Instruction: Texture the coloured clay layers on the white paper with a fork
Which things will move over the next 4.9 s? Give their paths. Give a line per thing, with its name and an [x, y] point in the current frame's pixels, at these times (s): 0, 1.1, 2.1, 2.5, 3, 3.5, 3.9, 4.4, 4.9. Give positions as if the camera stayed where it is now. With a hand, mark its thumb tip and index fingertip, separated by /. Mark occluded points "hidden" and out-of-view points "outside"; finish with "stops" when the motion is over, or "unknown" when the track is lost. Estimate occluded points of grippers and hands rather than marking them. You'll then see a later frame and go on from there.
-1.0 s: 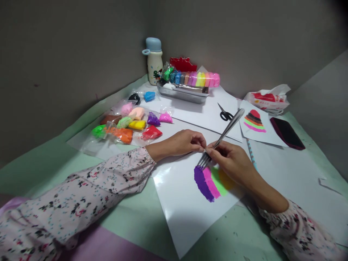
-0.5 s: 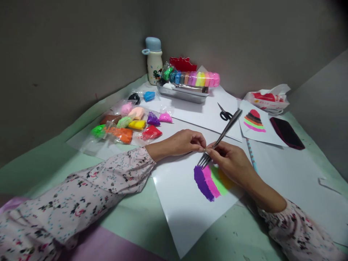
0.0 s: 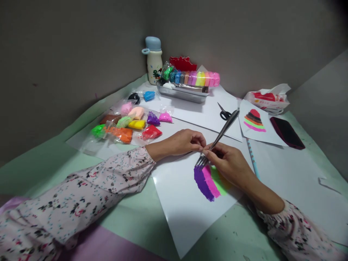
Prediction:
metal fork: [217, 139] [218, 139] [220, 139] [250, 130] [283, 156] [279, 168] [284, 169] [279, 169] [276, 174]
white paper with purple, pink, green and yellow clay layers: [196, 193] [196, 192] [196, 192] [196, 187] [196, 188] [197, 191] [206, 180] [211, 181] [211, 181]
left hand: [202, 150]/[206, 149] [202, 150]/[206, 150] [202, 151]/[206, 149] [202, 145]/[204, 140] [205, 145]/[205, 145] [207, 150]/[206, 150] [202, 139]/[198, 140] [204, 142]/[198, 141] [206, 143]/[198, 142]
right hand: [205, 152]/[203, 153] [206, 153]/[203, 153] [207, 152]/[204, 153] [226, 139]/[222, 140] [247, 157]/[245, 154] [240, 163]/[247, 163] [242, 159]/[245, 157] [238, 159]/[235, 156] [241, 163]/[235, 161]

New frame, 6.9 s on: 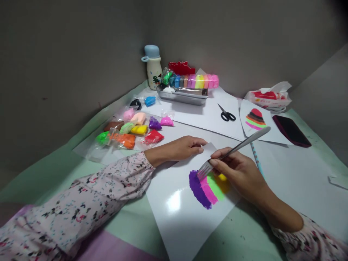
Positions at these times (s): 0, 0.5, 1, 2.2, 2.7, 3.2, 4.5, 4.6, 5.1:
metal fork: [233, 151] [219, 149] [213, 150] [216, 147] [215, 148] [218, 147] [219, 147] [221, 146] [216, 151]
right hand: [212, 161]/[212, 158] [205, 165]/[203, 167] [202, 168]/[200, 169] [203, 162]/[200, 162] [203, 162]/[200, 163] [207, 162]/[204, 161] [208, 160]/[205, 161] [208, 160]/[206, 161] [205, 165]/[204, 168]

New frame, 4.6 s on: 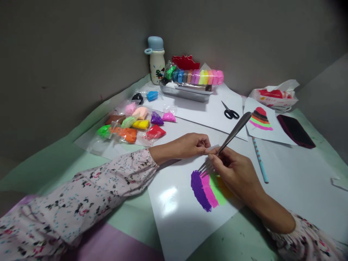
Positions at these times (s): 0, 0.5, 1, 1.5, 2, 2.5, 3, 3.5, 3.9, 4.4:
metal fork: [225, 144] [220, 148] [225, 146] [224, 145] [219, 150] [223, 146] [222, 148] [217, 151] stops
right hand: [212, 157]/[209, 158] [208, 162]/[207, 165] [212, 158]/[211, 161] [211, 159]/[209, 159] [208, 165]/[207, 168] [211, 161]/[209, 164] [210, 161]/[208, 164] [204, 165]/[203, 168] [205, 163]/[203, 165] [206, 163]/[205, 165]

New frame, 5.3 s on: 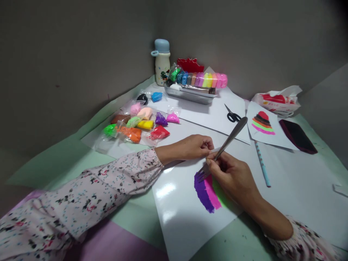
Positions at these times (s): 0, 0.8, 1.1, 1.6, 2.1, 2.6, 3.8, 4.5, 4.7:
metal fork: [222, 149] [229, 146] [225, 150] [229, 147] [226, 149] [227, 152] [236, 156] [237, 156] [241, 154]
right hand: [210, 162]/[208, 164] [215, 158]/[212, 160] [210, 164]/[208, 165] [213, 159]/[210, 158] [210, 163]/[207, 162] [210, 163]/[213, 163] [212, 163]/[218, 164] [213, 162]/[218, 163] [214, 160]/[220, 162]

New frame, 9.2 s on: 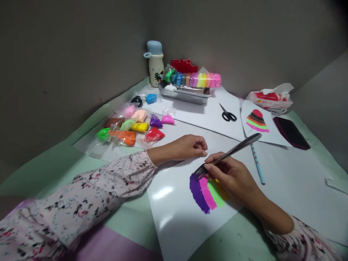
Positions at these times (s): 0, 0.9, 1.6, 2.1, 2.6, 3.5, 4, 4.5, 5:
metal fork: [226, 155] [272, 144] [277, 159] [260, 169] [254, 168] [266, 166] [254, 167] [260, 166] [262, 164]
white paper with purple, pink, green and yellow clay layers: [192, 202] [200, 172] [201, 167] [202, 167] [202, 167] [201, 167] [202, 169] stops
left hand: [206, 155]/[206, 153] [197, 129]/[193, 130] [200, 130]/[195, 127] [200, 132]/[193, 133] [200, 132]/[194, 132] [198, 132]/[193, 133] [200, 133]/[197, 134] stops
right hand: [206, 166]/[206, 164] [244, 142]/[244, 140] [240, 155]/[240, 158] [230, 165]/[228, 173] [225, 166]/[223, 172] [234, 162]/[236, 174] [228, 166]/[227, 175] [232, 164]/[234, 176] [234, 162]/[235, 174]

